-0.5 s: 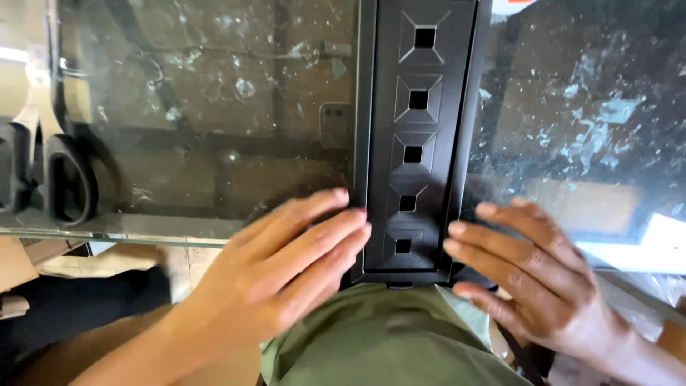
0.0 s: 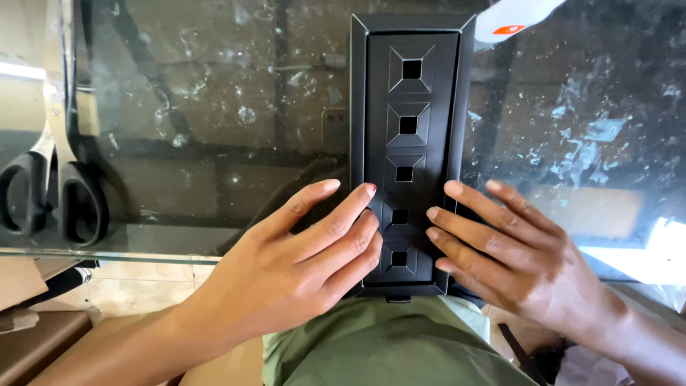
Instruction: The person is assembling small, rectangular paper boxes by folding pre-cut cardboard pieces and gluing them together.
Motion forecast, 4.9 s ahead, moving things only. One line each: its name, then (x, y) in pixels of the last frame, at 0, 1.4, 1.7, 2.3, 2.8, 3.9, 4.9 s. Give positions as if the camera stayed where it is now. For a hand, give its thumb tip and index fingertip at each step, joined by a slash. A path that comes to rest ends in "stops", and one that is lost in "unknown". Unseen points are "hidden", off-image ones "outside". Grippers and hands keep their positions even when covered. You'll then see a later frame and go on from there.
black cardboard box with five square holes: (405, 161) (406, 157) (406, 154) (401, 156) (405, 157) (411, 176) (415, 182)
left hand: (367, 242)/(362, 235) (382, 89)/(378, 53) (375, 84)/(378, 50) (369, 76)/(376, 44) (373, 78)/(384, 47) (436, 107)/(387, 85) (413, 114)/(423, 108)
right hand: (436, 264)/(430, 234) (434, 147)/(436, 59) (433, 147)/(436, 62) (421, 144)/(438, 52) (462, 141)/(482, 62) (464, 156)/(454, 114) (467, 158)/(452, 116)

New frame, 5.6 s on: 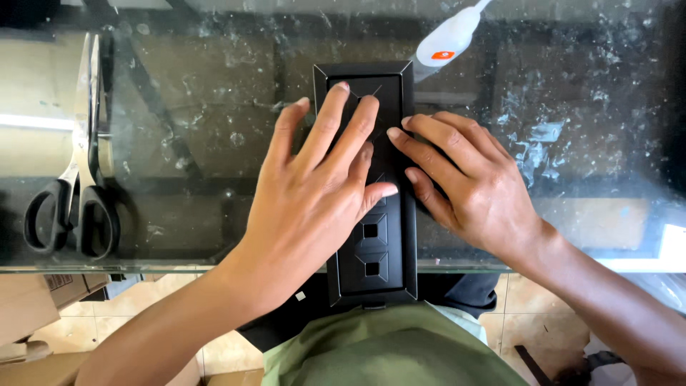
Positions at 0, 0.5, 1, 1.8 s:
left hand: (393, 187)/(356, 143) (391, 162)/(362, 153) (403, 216)/(366, 189) (389, 241)/(369, 226)

